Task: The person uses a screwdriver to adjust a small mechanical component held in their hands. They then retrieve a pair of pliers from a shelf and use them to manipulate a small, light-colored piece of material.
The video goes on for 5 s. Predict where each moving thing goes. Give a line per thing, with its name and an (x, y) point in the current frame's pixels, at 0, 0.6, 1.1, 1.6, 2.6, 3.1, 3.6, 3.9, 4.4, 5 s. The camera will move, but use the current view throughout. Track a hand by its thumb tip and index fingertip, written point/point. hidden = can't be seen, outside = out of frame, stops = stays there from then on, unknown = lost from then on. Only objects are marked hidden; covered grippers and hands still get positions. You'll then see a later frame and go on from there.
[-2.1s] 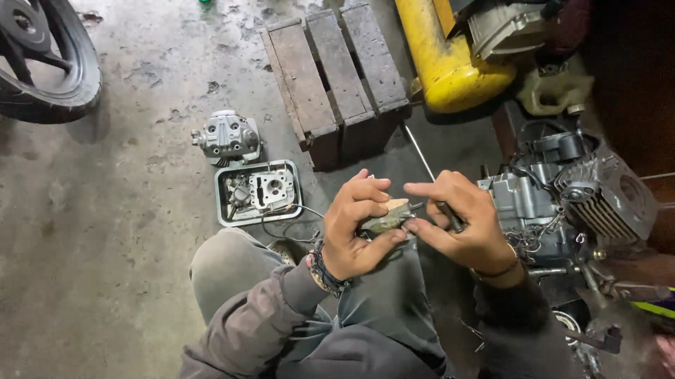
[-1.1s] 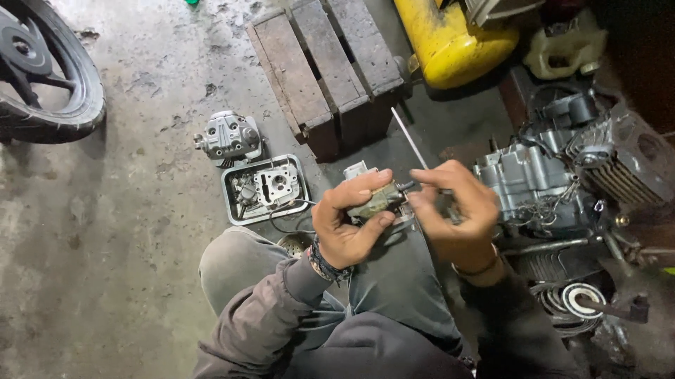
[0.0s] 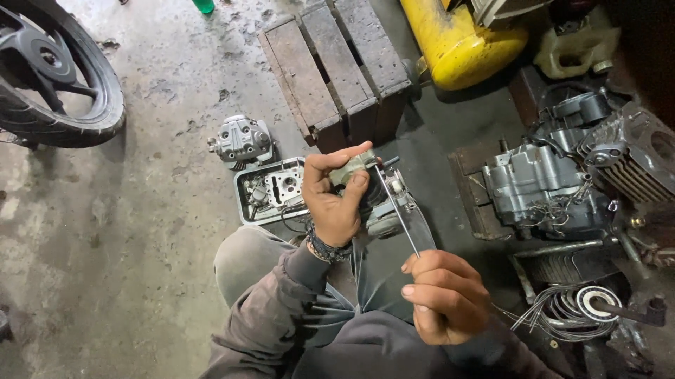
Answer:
T-handle screwdriver: (405, 226) (405, 228) (402, 230) (399, 231) (402, 233) (391, 232) (404, 232) (409, 231) (408, 230) (407, 225)
right hand: (424, 290)/(409, 294) (423, 296)/(410, 296) (421, 302)/(408, 298) (415, 299)/(408, 300) (420, 298)/(412, 297) (401, 298)/(394, 301) (428, 294)/(418, 297) (435, 299)/(429, 298) (441, 304)/(435, 298) (417, 260)/(423, 228)

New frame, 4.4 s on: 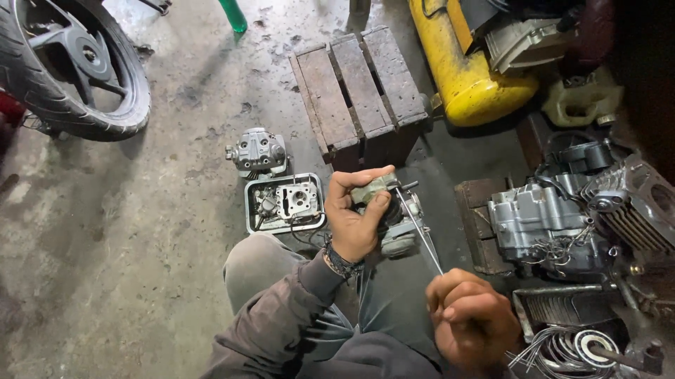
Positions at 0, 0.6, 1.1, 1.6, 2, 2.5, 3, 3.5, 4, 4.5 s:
metal carburetor with intake manifold: (392, 217) (390, 213) (394, 216) (394, 215) (396, 217) (397, 218) (398, 216) (395, 217) (395, 216) (407, 221)
T-handle screwdriver: (428, 247) (423, 244) (426, 248) (427, 248) (429, 251) (432, 253) (433, 251) (431, 251) (429, 249) (494, 176)
left hand: (385, 192)/(368, 182) (379, 187)/(363, 180) (386, 192)/(368, 185) (385, 192)/(369, 184) (388, 196)/(372, 186) (391, 196)/(374, 186) (397, 194)/(380, 183) (393, 192)/(376, 182) (391, 191)/(374, 181) (418, 212)/(399, 194)
right hand: (457, 321)/(449, 315) (432, 278)/(438, 249) (437, 282)/(434, 259) (436, 282)/(433, 259) (440, 286)/(440, 264) (441, 287)/(439, 265) (443, 285)/(442, 263) (442, 286)/(440, 264) (439, 283)/(438, 260) (458, 225)/(449, 221)

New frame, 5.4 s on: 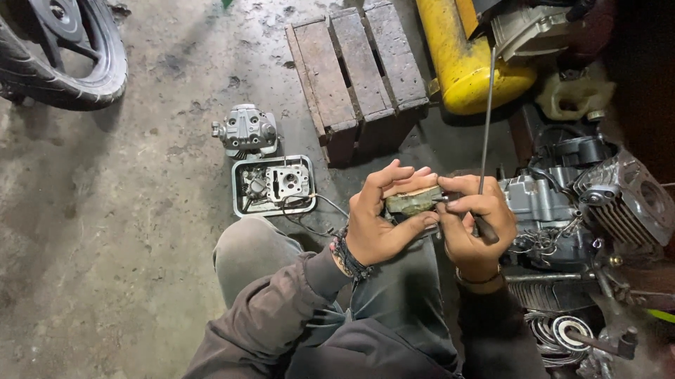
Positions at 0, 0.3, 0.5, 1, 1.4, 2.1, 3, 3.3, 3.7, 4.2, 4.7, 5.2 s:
metal carburetor with intake manifold: (413, 211) (413, 211) (414, 212) (406, 216) (404, 206) (393, 180) stops
T-handle screwdriver: (486, 142) (485, 141) (483, 140) (482, 139) (470, 119) (425, 85) (424, 84) (421, 87) (417, 83) (424, 86) (464, 143) (410, 211)
tan oval gasket piece: (416, 191) (415, 190) (415, 192) (413, 190) (411, 174) (386, 131) (390, 135) (389, 130) (387, 128) (389, 129) (383, 127) (388, 129)
left hand: (438, 219)/(410, 175) (439, 223)/(413, 170) (441, 226)/(416, 170) (389, 214)/(394, 180) (387, 197)/(392, 173) (369, 154)/(369, 134) (374, 134)/(370, 150) (381, 145)/(374, 146) (382, 140)/(373, 142) (375, 142)/(376, 137) (367, 144)/(370, 143) (368, 148)/(373, 144)
right hand: (435, 200)/(449, 210) (436, 197)/(449, 212) (435, 197)/(449, 215) (436, 196)/(451, 214) (431, 180)/(448, 193) (410, 130)/(424, 134) (411, 135)/(425, 139) (408, 133)/(421, 135) (406, 130)/(417, 133) (409, 131)/(419, 135) (474, 191)/(493, 136) (436, 262)/(413, 254)

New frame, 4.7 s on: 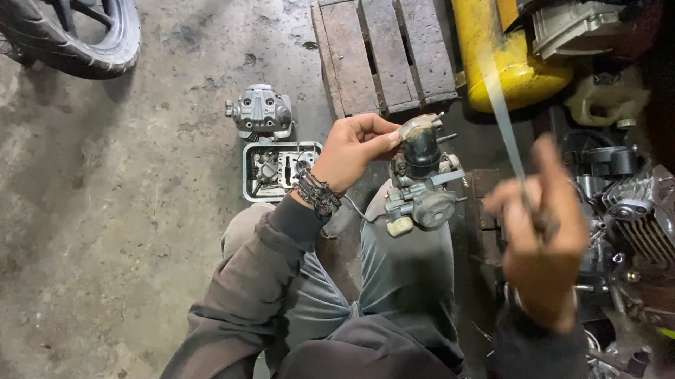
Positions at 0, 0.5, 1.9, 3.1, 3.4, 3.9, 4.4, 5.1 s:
T-handle screwdriver: (510, 145) (443, 214) (435, 212) (437, 211) (433, 215) stops
tan oval gasket piece: (418, 120) (423, 123) (426, 127) stops
left hand: (398, 137)/(401, 136) (399, 141)/(404, 138) (405, 144)/(407, 141) stops
right hand: (516, 198)/(545, 141) (468, 271)/(444, 260) (449, 248)/(446, 224) (454, 248)/(451, 220) (446, 251)/(442, 225) (448, 254)/(443, 229) stops

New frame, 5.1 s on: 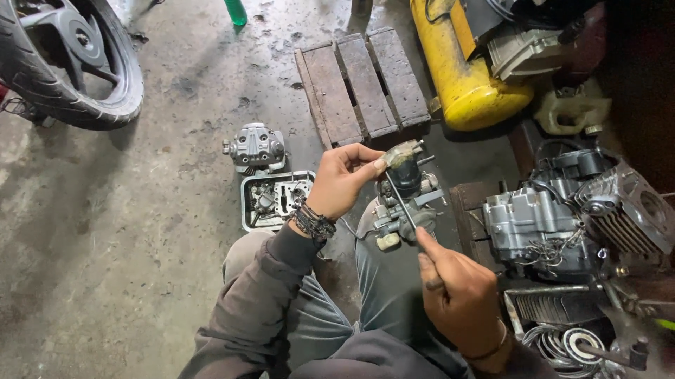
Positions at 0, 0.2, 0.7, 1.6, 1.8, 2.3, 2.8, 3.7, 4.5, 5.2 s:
metal carburetor with intake manifold: (406, 195) (406, 196) (403, 196) (416, 219) (415, 220) (409, 222) (374, 227) (352, 246) (323, 207) (329, 209)
T-handle screwdriver: (412, 222) (413, 224) (419, 227) (430, 146) (434, 139) (443, 126) (419, 133) (366, 140) (361, 88) (363, 93)
tan oval gasket piece: (400, 146) (400, 147) (396, 147) (422, 186) (418, 176) (423, 172) (406, 178) (348, 197) (309, 162) (318, 165)
left hand: (384, 162)/(386, 159) (384, 163)/(386, 161) (381, 163)/(384, 160) (403, 209)/(402, 174) (400, 210)/(385, 176) (418, 236)/(410, 190) (377, 215)/(370, 188) (340, 194)/(352, 215) (301, 161)/(317, 178) (310, 167)/(324, 181)
right hand: (425, 258)/(420, 233) (424, 258)/(418, 233) (440, 272)/(425, 253) (435, 177)/(434, 175) (436, 166)/(439, 160) (448, 165)/(444, 156) (429, 167)/(424, 158) (396, 144)/(373, 154) (370, 122)/(369, 118) (333, 157)/(325, 155)

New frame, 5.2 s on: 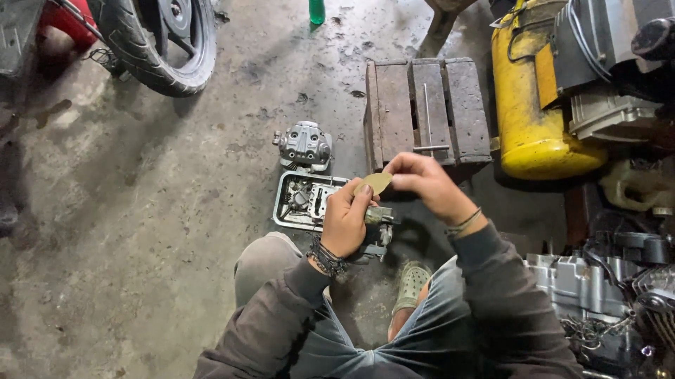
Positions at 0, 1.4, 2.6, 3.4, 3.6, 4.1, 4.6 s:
metal carburetor with intake manifold: (373, 230) (377, 256) (370, 242) (377, 258) stops
tan oval gasket piece: (374, 184) (431, 163) (433, 156) (415, 175) (406, 185) (407, 180) (448, 183)
left hand: (367, 185)/(376, 201) (384, 223)/(373, 235) (379, 230)/(366, 225) (399, 165)/(406, 157) (401, 182)/(397, 181) (399, 179)/(396, 179) (436, 180)/(434, 186)
right hand: (390, 180)/(383, 176) (442, 168)/(443, 166) (446, 161)/(446, 159) (431, 176)/(430, 175) (417, 184)/(416, 183) (416, 175)/(416, 174) (459, 186)/(460, 189)

